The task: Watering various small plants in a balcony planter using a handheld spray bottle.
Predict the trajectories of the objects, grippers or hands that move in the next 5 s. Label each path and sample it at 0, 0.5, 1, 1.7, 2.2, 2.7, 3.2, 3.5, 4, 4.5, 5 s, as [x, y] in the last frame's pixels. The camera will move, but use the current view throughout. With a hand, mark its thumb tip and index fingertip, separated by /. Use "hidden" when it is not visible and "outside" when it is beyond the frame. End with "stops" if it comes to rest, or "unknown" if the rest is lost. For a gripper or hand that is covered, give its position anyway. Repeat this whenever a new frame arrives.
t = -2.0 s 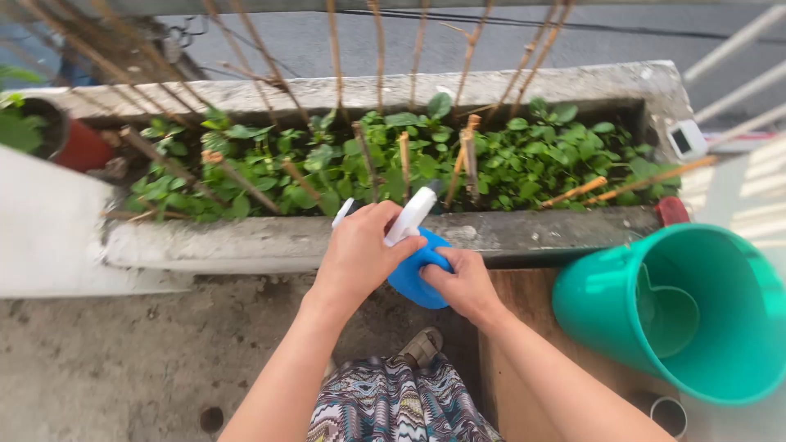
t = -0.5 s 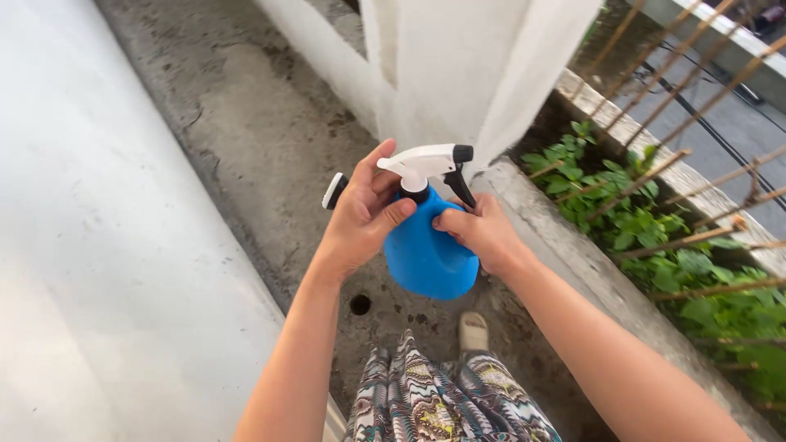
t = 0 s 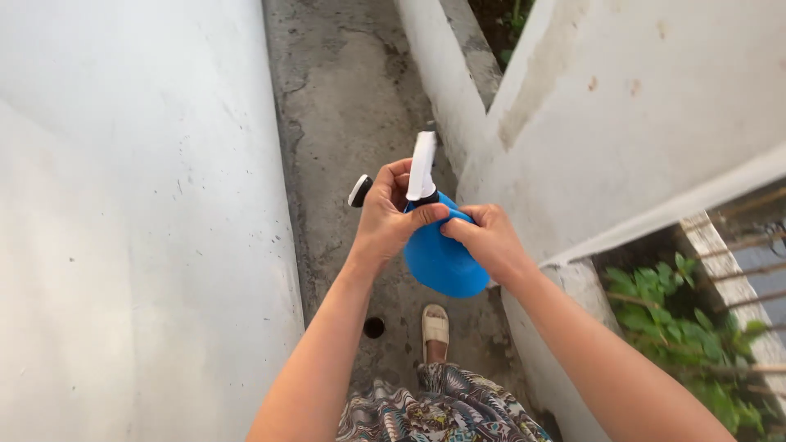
blue spray bottle with white trigger head: [441, 243] [426, 136] [384, 58] outside outside outside outside outside outside outside outside
left hand: [445, 213]/[422, 165] [411, 90]/[400, 84] [382, 16]/[360, 0] outside outside outside outside outside outside outside outside
right hand: [447, 226]/[442, 232] [429, 125]/[424, 132] [390, 49]/[387, 57] outside outside outside outside outside outside outside outside

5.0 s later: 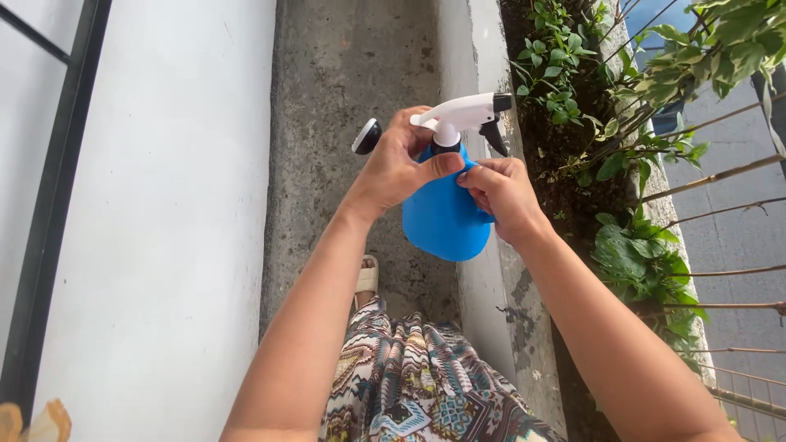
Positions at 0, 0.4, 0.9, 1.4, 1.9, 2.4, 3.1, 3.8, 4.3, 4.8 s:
blue spray bottle with white trigger head: [446, 200] [406, 108] [394, 32] outside [546, 11] [572, 17] [560, 5] [586, 34] [552, 66] [532, 64]
left hand: [452, 158]/[440, 113] [415, 59]/[410, 23] outside outside outside outside outside outside outside outside
right hand: [465, 177]/[471, 189] [423, 100]/[436, 109] [414, 27]/[423, 37] outside/[489, 7] [562, 10]/[562, 21] [585, 22]/[585, 24] [578, 20]/[571, 23] [610, 29]/[604, 35] [581, 64]/[569, 71] [563, 61]/[549, 71]

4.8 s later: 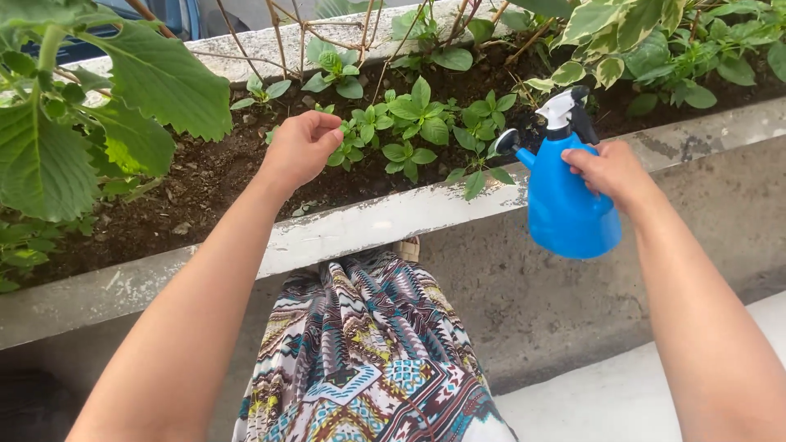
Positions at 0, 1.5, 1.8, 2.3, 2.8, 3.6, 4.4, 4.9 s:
blue spray bottle with white trigger head: [570, 193] [609, 144] [614, 136] [613, 121] [567, 105] [480, 111] [379, 126] [358, 163]
left hand: [338, 134]/[335, 123] [386, 147]/[379, 140] [386, 148]/[378, 140] [371, 164]/[363, 156] [325, 183]/[319, 174] [242, 198]/[241, 189] [200, 207]/[201, 198] [306, 191]/[315, 182]
right hand: [567, 154]/[577, 171] [567, 163]/[592, 159] [568, 148]/[593, 145] [566, 123]/[589, 119] [516, 113]/[542, 106] [431, 127]/[461, 115] [328, 148]/[359, 132] [321, 137]/[343, 144]

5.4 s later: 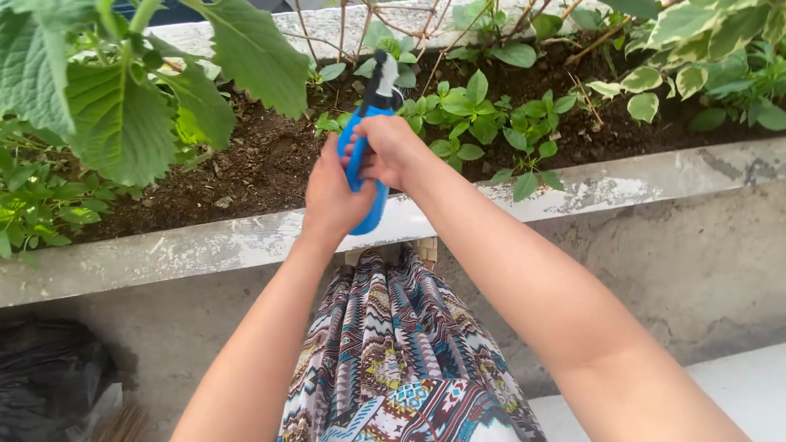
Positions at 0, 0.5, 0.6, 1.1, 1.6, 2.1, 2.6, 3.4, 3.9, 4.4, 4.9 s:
blue spray bottle with white trigger head: [365, 166] [346, 138] [330, 132] [282, 117] [259, 119] [267, 121] [340, 113] [371, 107] [346, 133] [309, 142] [276, 160]
left hand: [374, 184]/[342, 136] [335, 149]/[331, 120] [323, 129]/[319, 107] [279, 90]/[277, 82] [249, 91]/[248, 78] [258, 96]/[257, 86] [348, 74]/[339, 52] [375, 67]/[362, 47] [355, 99]/[345, 87] [320, 111]/[318, 102] [283, 132]/[262, 134]
right hand: [358, 129]/[355, 135] [338, 108]/[345, 123] [361, 108]/[357, 112] [498, 128]/[493, 123] [498, 159]/[492, 156] [525, 162]/[516, 159] [553, 153]/[542, 154] [575, 152]/[561, 152] [554, 146]/[542, 147] [518, 137]/[505, 136] [503, 143]/[493, 144]

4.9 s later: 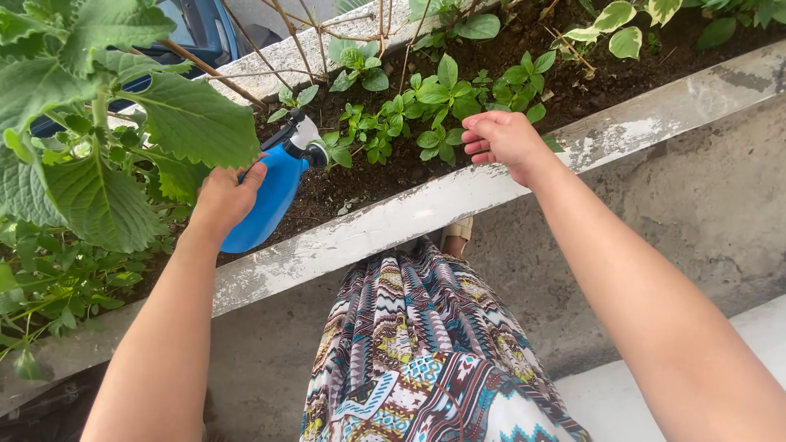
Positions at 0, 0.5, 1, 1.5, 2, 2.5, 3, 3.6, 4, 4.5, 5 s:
blue spray bottle with white trigger head: [265, 194] [264, 202] [282, 197] [316, 194] [355, 178] [449, 147] [514, 92] [561, 6] [568, 0] outside outside
left hand: [263, 167]/[248, 173] [263, 174]/[260, 163] [284, 166]/[280, 154] [319, 166]/[315, 154] [355, 150]/[352, 140] [461, 138]/[434, 125] [513, 87]/[481, 70] [389, 114]/[375, 109] [378, 128]/[370, 125] [385, 123]/[377, 119] [399, 123]/[392, 120]
right hand: [471, 124]/[464, 127] [447, 129]/[441, 133] [429, 138]/[424, 142] [448, 138]/[442, 141] [461, 136]/[454, 138] [447, 172]/[467, 140] [525, 77]/[531, 57] [528, 1]/outside outside outside outside

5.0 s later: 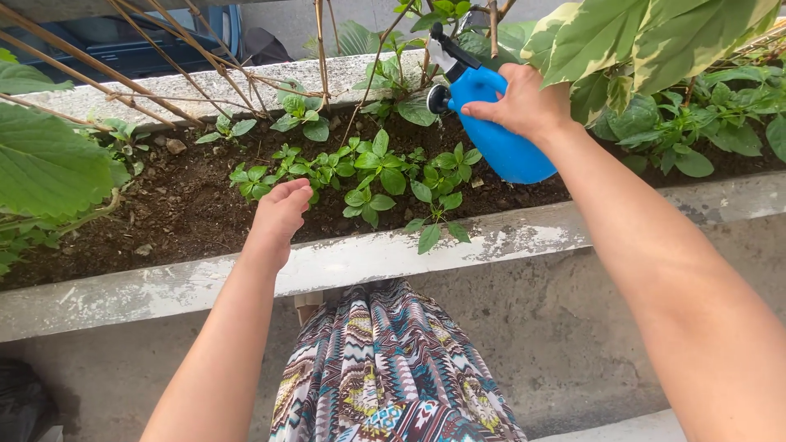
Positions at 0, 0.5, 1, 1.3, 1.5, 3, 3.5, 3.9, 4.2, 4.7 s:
blue spray bottle with white trigger head: [500, 122] [508, 120] [554, 114] [577, 114] [580, 114] [555, 130] [514, 132] [450, 171] [403, 194] [340, 195]
left hand: [310, 190]/[309, 182] [310, 194]/[310, 187] [312, 198]/[312, 190] [316, 197]/[316, 190] [316, 197]/[315, 189] [314, 191]/[315, 183] [304, 193]/[304, 184] [284, 189]/[288, 182] [266, 195]/[273, 188] [241, 210]/[249, 202]
right hand: [466, 115]/[507, 97] [470, 111]/[509, 94] [522, 97]/[558, 61] [543, 96]/[581, 59] [547, 96]/[581, 60] [521, 113]/[557, 86] [476, 113]/[516, 105] [419, 155]/[456, 153] [383, 165]/[408, 178] [373, 159]/[368, 178]

